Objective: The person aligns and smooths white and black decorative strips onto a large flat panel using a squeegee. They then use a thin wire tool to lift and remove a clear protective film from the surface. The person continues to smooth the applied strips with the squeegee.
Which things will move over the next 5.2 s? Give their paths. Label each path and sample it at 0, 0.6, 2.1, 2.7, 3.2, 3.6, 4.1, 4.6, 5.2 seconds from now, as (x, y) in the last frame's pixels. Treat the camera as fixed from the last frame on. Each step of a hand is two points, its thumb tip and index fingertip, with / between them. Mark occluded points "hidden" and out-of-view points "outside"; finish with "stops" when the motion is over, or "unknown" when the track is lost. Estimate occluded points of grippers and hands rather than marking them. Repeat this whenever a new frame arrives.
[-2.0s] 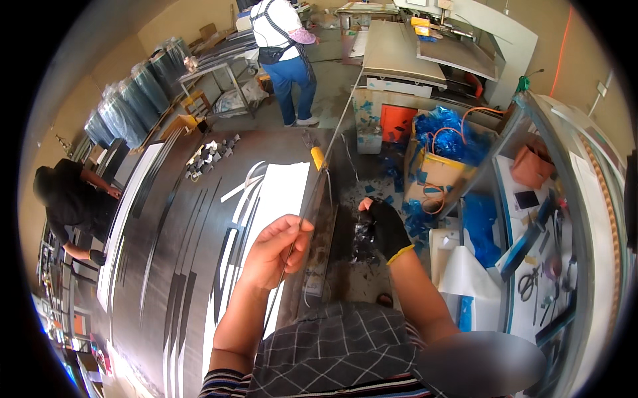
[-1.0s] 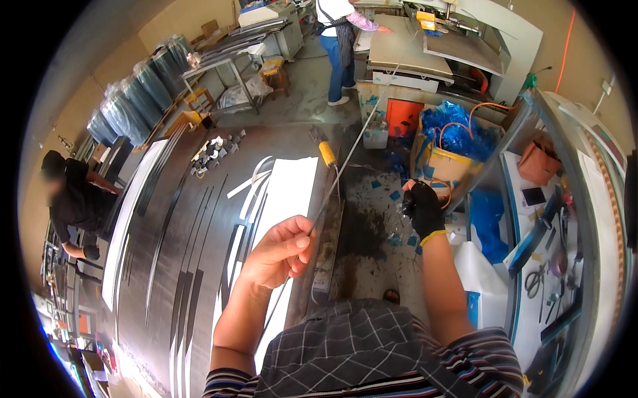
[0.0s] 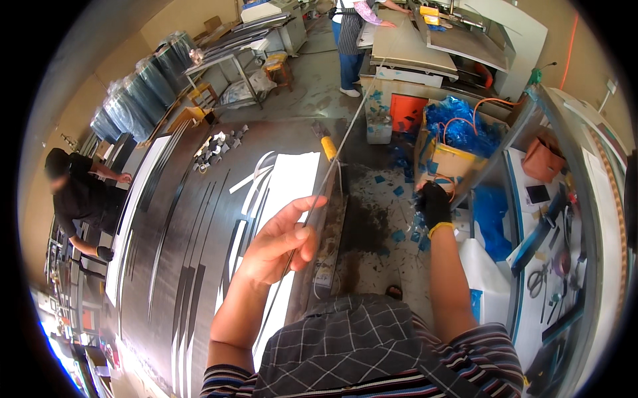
long thin dark strip: (304, 225) (316, 174) (250, 212) (260, 217) (269, 227) (226, 237) (237, 255) (240, 208) (302, 231)
crumpled clear protective film: (420, 207) (394, 218) (431, 220) (313, 272) (371, 224) (399, 153) (458, 154) (292, 256) (430, 215)
left hand: (307, 231)/(321, 204) (308, 174)/(333, 143) (246, 207)/(253, 222) (255, 210)/(259, 230) (259, 217)/(266, 233) (216, 230)/(225, 242) (231, 252)/(238, 260) (234, 196)/(240, 200) (295, 218)/(302, 226)
right hand: (424, 182)/(419, 188) (396, 194)/(395, 200) (476, 207)/(474, 205) (316, 276)/(314, 269) (397, 180)/(391, 191) (440, 95)/(432, 96) (457, 124)/(458, 117) (290, 230)/(298, 226) (460, 177)/(457, 181)

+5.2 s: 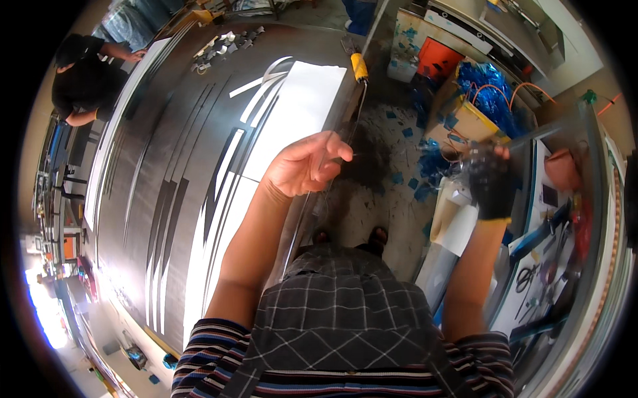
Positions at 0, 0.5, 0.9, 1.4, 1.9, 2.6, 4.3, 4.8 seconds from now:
long thin dark strip: (325, 154) (256, 144) (240, 158) (302, 154) (222, 105) (283, 119) (217, 180) (281, 172)
crumpled clear protective film: (461, 174) (490, 137) (506, 176) (323, 207) (450, 125) (412, 107) (432, 148) (337, 150)
left hand: (318, 135)/(327, 147) (244, 138)/(251, 150) (232, 148)/(234, 162) (293, 133)/(302, 150) (210, 80)/(221, 86) (275, 111)/(286, 118) (208, 168)/(215, 177) (274, 158)/(281, 167)
right hand: (502, 149)/(499, 152) (525, 133)/(529, 127) (539, 143)/(544, 141) (346, 180)/(349, 177) (530, 101)/(534, 110) (423, 103)/(411, 90) (481, 135)/(484, 128) (333, 179)/(326, 176)

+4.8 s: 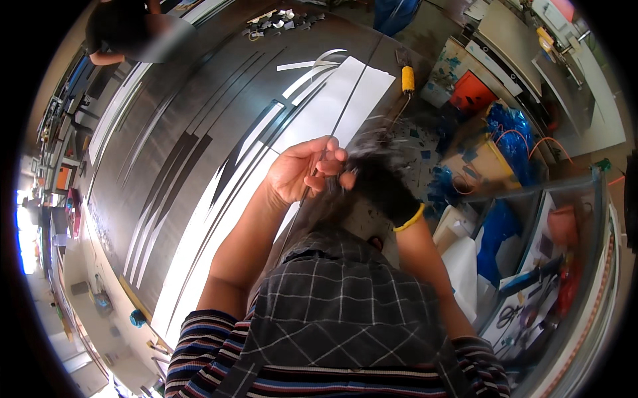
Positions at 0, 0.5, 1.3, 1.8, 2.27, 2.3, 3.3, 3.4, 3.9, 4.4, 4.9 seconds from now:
long thin dark strip: (324, 152) (275, 153) (287, 142) (292, 150) (277, 145) (279, 145) (331, 150) (323, 144) (361, 145) (430, 148) (446, 123)
crumpled clear protective film: (377, 149) (469, 200) (367, 195) (502, 218) (514, 234) (504, 232) (328, 215) (337, 207) (398, 185) (465, 169) (457, 156)
left hand: (320, 137)/(327, 148) (261, 147)/(274, 152) (284, 137)/(294, 146) (283, 143)/(293, 154) (272, 142)/(282, 146) (276, 142)/(286, 147) (328, 136)/(344, 144) (319, 134)/(336, 141) (383, 149)/(384, 146) (461, 146)/(459, 152) (476, 124)/(475, 126)
right hand: (366, 175)/(359, 170) (518, 203)/(524, 199) (425, 187)/(422, 187) (536, 229)/(540, 230) (532, 210)/(538, 202) (521, 202)/(525, 192) (335, 221)/(335, 213) (351, 220)/(350, 217) (415, 199)/(412, 192) (486, 184)/(485, 177) (462, 153)/(457, 140)

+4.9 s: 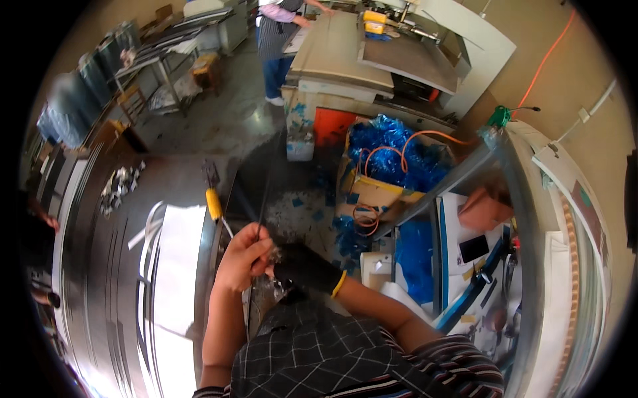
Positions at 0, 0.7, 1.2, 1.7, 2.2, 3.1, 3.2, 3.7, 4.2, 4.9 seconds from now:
long thin dark strip: (258, 234) (199, 300) (231, 314) (238, 331) (230, 336) (235, 331) stops
crumpled clear protective film: (278, 269) (409, 17) (390, 66) hidden hidden hidden hidden hidden hidden hidden
yellow-handled corded tool with metal head: (212, 195) (212, 195) (212, 195) (212, 195) (212, 195) (239, 177) (238, 179) (223, 227) (227, 216) (239, 176)
left hand: (264, 238)/(263, 241) (203, 214)/(215, 224) (222, 213)/(233, 217) (207, 325)/(209, 324) (192, 380)/(193, 380) (199, 375)/(188, 370) (202, 373)/(189, 367) unknown
right hand: (271, 271)/(268, 254) (409, 5)/(397, 9) (393, 78)/(413, 76) (236, 200)/(233, 196) (210, 307)/(212, 303) (241, 190)/(251, 178) (240, 195)/(250, 182) (232, 243)/(238, 234) (234, 238)/(239, 227) (240, 183)/(251, 170)

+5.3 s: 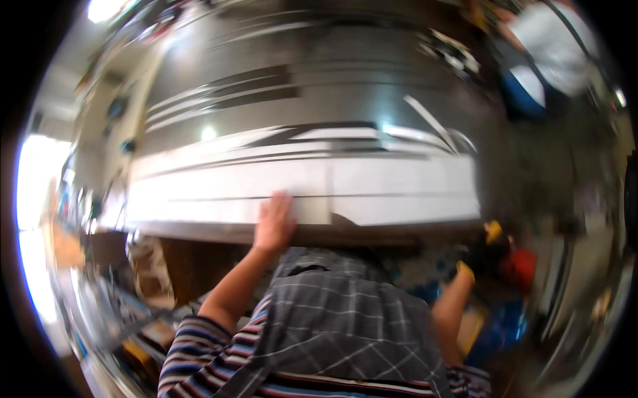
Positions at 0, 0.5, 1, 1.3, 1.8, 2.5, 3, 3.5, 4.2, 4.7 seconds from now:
small yellow and gray squeegee: hidden (116, 178) (116, 178) (116, 178) (118, 176) (167, 142) (393, 212) (385, 182) (375, 184) (412, 184)
left hand: (292, 222)/(288, 198) (289, 224)/(283, 202) (242, 204)/(233, 191) (157, 191)/(152, 188) (134, 176)/(130, 175) (187, 170)/(206, 161) (295, 218)/(295, 190) (291, 219)/(290, 192) stops
right hand: (485, 226)/(502, 231) (434, 232)/(446, 224) (468, 245)/(479, 241) (469, 238)/(478, 235) (357, 223)/(366, 218) (219, 158)/(220, 149) (399, 218)/(402, 222) (394, 194)/(398, 199) (393, 193)/(398, 200) (414, 191)/(419, 199)

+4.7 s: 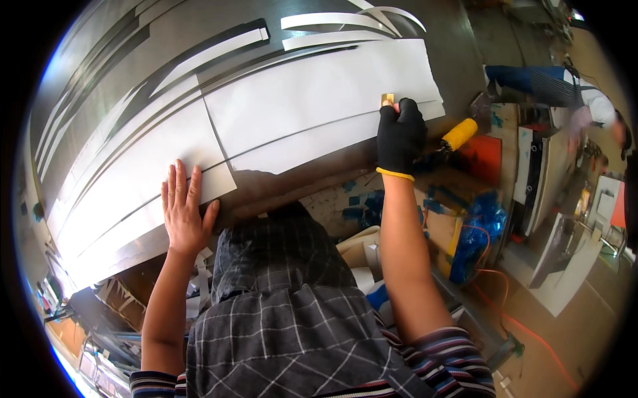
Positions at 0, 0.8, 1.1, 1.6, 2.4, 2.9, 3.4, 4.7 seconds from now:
small yellow and gray squeegee: (388, 102) (334, 118) (359, 111) (370, 110) (396, 108) (338, 123) (398, 111) (363, 122)
right hand: (377, 105)/(385, 115) (347, 116)/(354, 122) (362, 112)/(369, 120) (368, 113)/(375, 121) (385, 111)/(390, 120) (347, 123)/(357, 127) (387, 110)/(393, 118) (360, 121)/(370, 128)

